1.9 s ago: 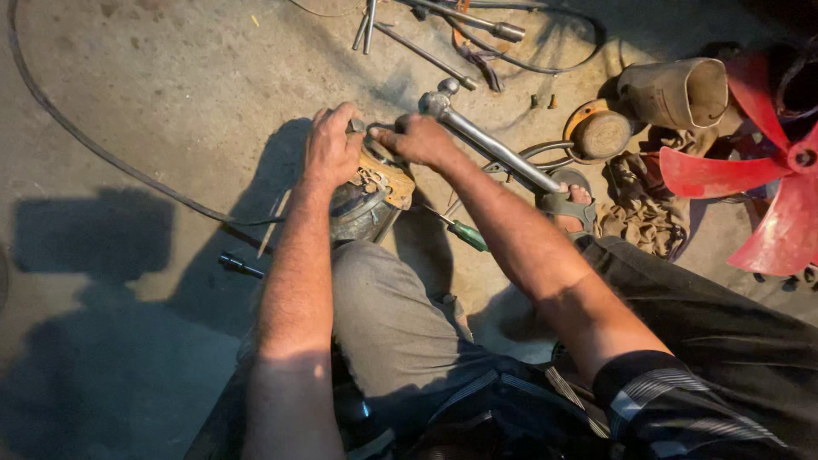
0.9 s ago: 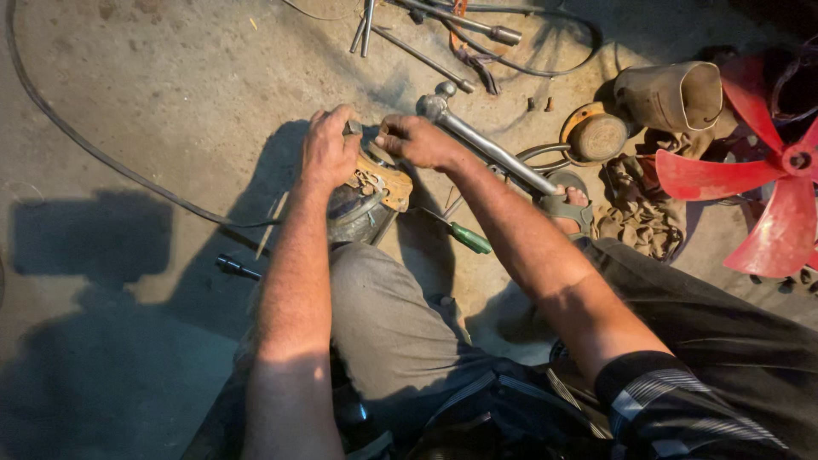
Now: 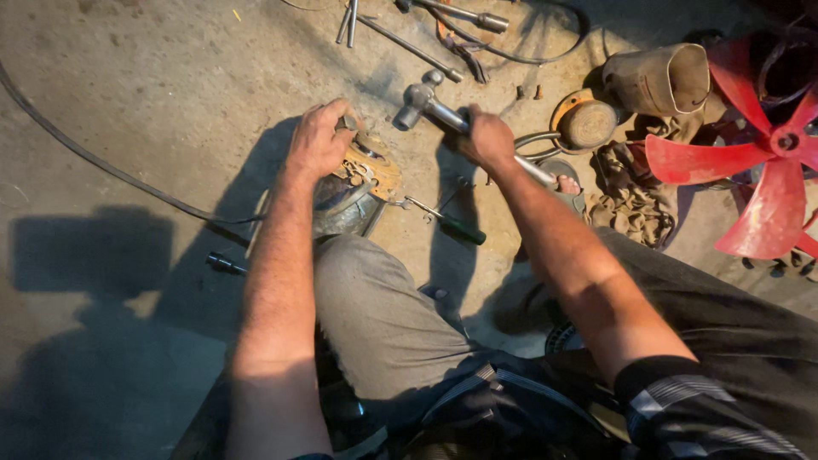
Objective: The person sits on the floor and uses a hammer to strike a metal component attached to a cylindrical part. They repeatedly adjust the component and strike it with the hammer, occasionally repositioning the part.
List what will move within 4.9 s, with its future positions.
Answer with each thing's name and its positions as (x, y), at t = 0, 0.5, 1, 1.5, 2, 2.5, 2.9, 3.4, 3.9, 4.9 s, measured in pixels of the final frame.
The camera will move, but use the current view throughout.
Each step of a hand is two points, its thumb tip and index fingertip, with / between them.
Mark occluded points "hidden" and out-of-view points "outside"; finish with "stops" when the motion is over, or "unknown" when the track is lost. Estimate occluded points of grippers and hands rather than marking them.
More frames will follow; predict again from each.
steel ball-peen hammer: (465, 125) (452, 138) (464, 128) (434, 119) (425, 136) (467, 141) (465, 138) (473, 140) stops
left hand: (349, 132)/(353, 120) (346, 129)/(353, 117) (347, 129)/(353, 119) (345, 126)/(345, 111) (346, 128)/(344, 106) (345, 127)/(342, 110) (345, 128)/(340, 113) stops
right hand: (462, 139)/(468, 115) (455, 145)/(452, 133) (466, 143)/(461, 129) (439, 138)/(437, 118) (433, 142)/(426, 134) (472, 156)/(469, 138) (466, 153)/(463, 139) (416, 138)/(435, 115) (355, 139)/(374, 137) (382, 134)/(385, 142)

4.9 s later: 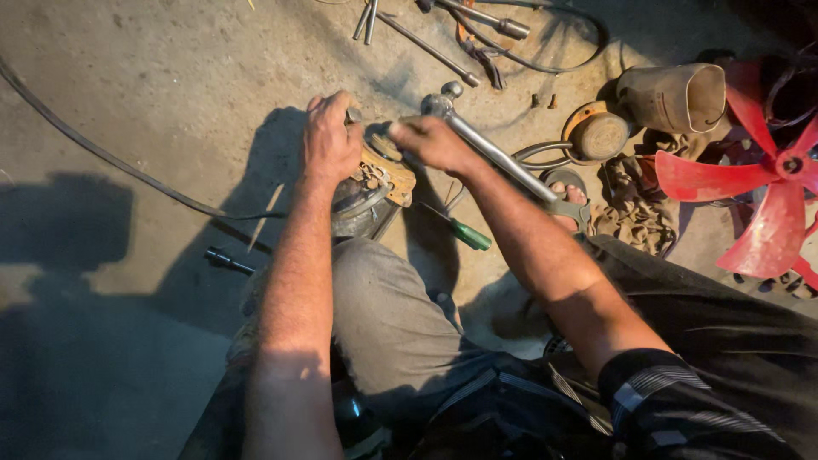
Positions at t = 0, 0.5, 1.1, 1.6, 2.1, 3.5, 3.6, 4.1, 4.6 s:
short steel chisel: (351, 118) (351, 117) (345, 97) (358, 104) (359, 104) (360, 104) (362, 102) (352, 102) (350, 99)
left hand: (355, 123)/(350, 109) (356, 122)/(350, 106) (355, 98)/(347, 79) (366, 104)/(356, 83) (369, 103)/(359, 83) (372, 102)/(360, 83) (373, 102)/(362, 84) (369, 104)/(356, 91) (366, 99)/(350, 88)
right hand: (396, 135)/(397, 143) (400, 134)/(391, 127) (411, 142)/(415, 131) (382, 145)/(372, 137) (359, 122)/(389, 135) (367, 137)/(387, 144) (372, 141)/(383, 143) (392, 162)/(390, 125) (364, 134)/(393, 141)

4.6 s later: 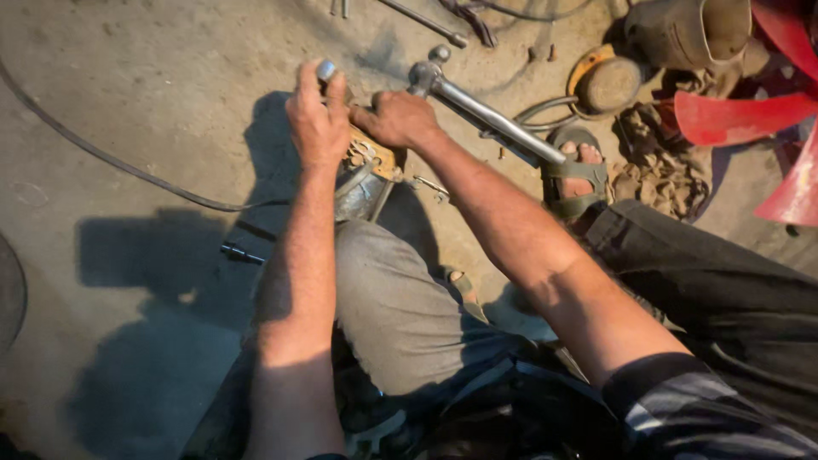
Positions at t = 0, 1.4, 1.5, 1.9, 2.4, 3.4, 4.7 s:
steel ball-peen hammer: (484, 112) (445, 40) (431, 17) (429, 19) (417, 42) (465, 89) (459, 93)
short steel chisel: (325, 79) (350, 87) (350, 87) (353, 87) (349, 93) (367, 94) (365, 100)
left hand: (342, 77)/(324, 67) (368, 95)/(357, 98) (368, 96)/(357, 96) (371, 99)/(348, 102) (371, 99)/(364, 102) (353, 87)/(352, 86) (383, 107)/(363, 111)
right hand: (349, 116)/(382, 119) (447, 51)/(458, 29) (434, 35)/(436, 5) (441, 17)/(436, 14) (443, 40)/(428, 19) (448, 60)/(442, 41) (438, 110)/(469, 78)

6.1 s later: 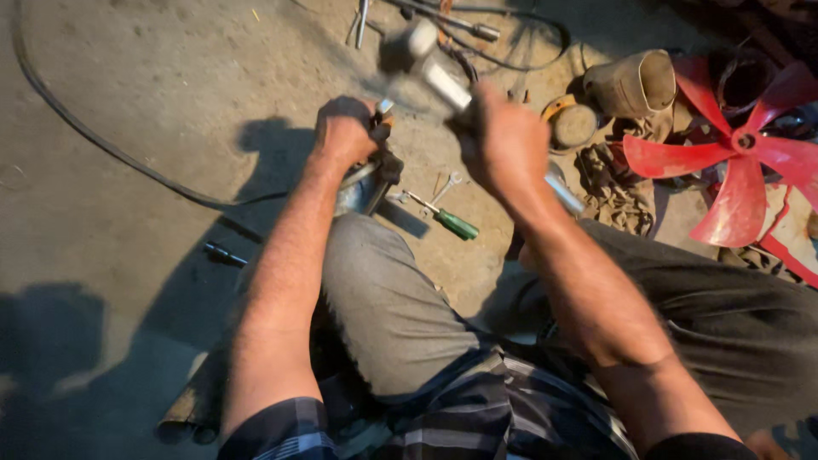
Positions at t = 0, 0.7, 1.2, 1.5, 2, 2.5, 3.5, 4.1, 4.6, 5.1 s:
steel ball-peen hammer: (468, 107) (550, 65) (483, 119) (482, 158) (489, 123) stops
short steel chisel: (382, 112) (388, 108) (381, 104) (344, 79) (333, 71) (326, 66) (344, 68) (340, 70) (346, 67) (349, 70)
left hand: (385, 118)/(377, 116) (394, 116)/(380, 118) (385, 110)/(371, 110) (367, 81)/(356, 88) (351, 74)/(332, 54) (344, 67)/(332, 55) (357, 73)/(348, 64) (357, 71)/(347, 63) (360, 71)/(349, 64) (364, 74)/(350, 65)
right hand: (449, 118)/(472, 99) (511, 100)/(539, 91) (474, 140)/(491, 124) (467, 169)/(481, 158) (373, 124)/(385, 124) (352, 123)/(365, 130) (361, 135)/(358, 126) (353, 130)/(363, 128) (365, 130)/(350, 110) (370, 141)/(369, 125)

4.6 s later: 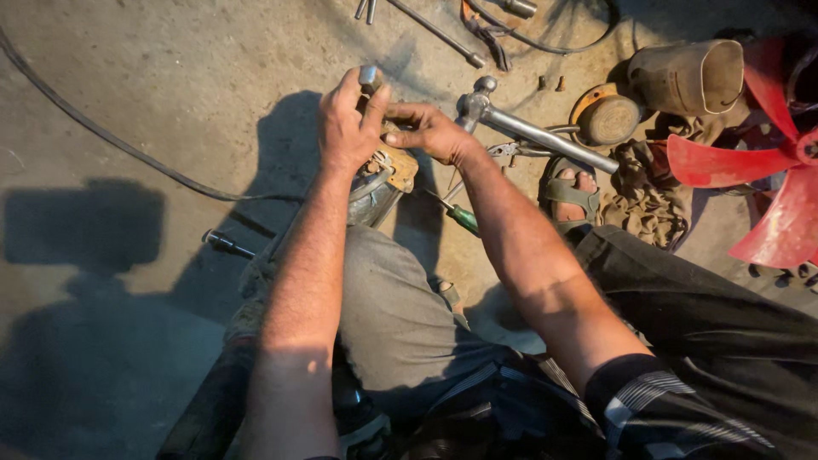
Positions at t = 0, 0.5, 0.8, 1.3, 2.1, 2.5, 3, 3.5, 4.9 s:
steel ball-peen hammer: (530, 133) (530, 133) (530, 133) (530, 133) (524, 151) (502, 176) (692, 234) (538, 168) (532, 147)
short steel chisel: (369, 82) (373, 83) (371, 85) (383, 95) (411, 123) (406, 139) (420, 147) (411, 116) (387, 92)
left hand: (385, 88)/(373, 77) (390, 89)/(374, 76) (389, 91)/(375, 77) (400, 107)/(386, 97) (420, 143)/(415, 111) (419, 154)/(423, 129) (425, 162)/(428, 140) (423, 136)/(413, 109) (405, 104)/(392, 82)
right hand: (387, 143)/(372, 115) (392, 150)/(393, 128) (377, 133)/(382, 130) (439, 137)/(441, 116) (512, 151)/(529, 149) (491, 182)/(507, 178) (511, 199)/(524, 182) (519, 186)/(536, 178) (419, 133)/(435, 125)

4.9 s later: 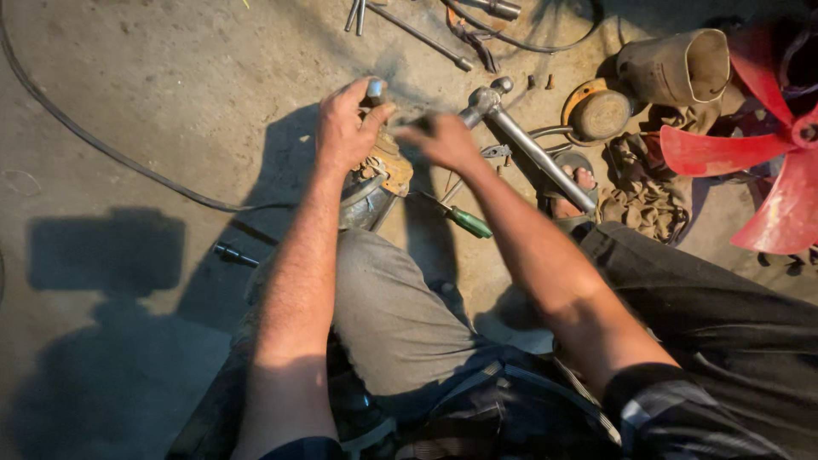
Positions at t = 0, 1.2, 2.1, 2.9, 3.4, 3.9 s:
steel ball-peen hammer: (521, 141) (507, 168) (516, 140) (523, 110) stops
short steel chisel: (373, 93) (401, 119) (388, 103) (367, 85) stops
cylindrical motor with rusty orange end plate: (371, 185) (371, 185) (371, 185) (382, 193) stops
left hand: (392, 104)/(377, 84) (407, 141)/(415, 114) (400, 116)/(387, 98) (383, 87)/(362, 72) stops
right hand: (410, 134)/(425, 126) (503, 176)/(517, 162) (507, 157)/(527, 146) (379, 140)/(377, 129) (391, 145)/(383, 132) (382, 140)/(378, 115)

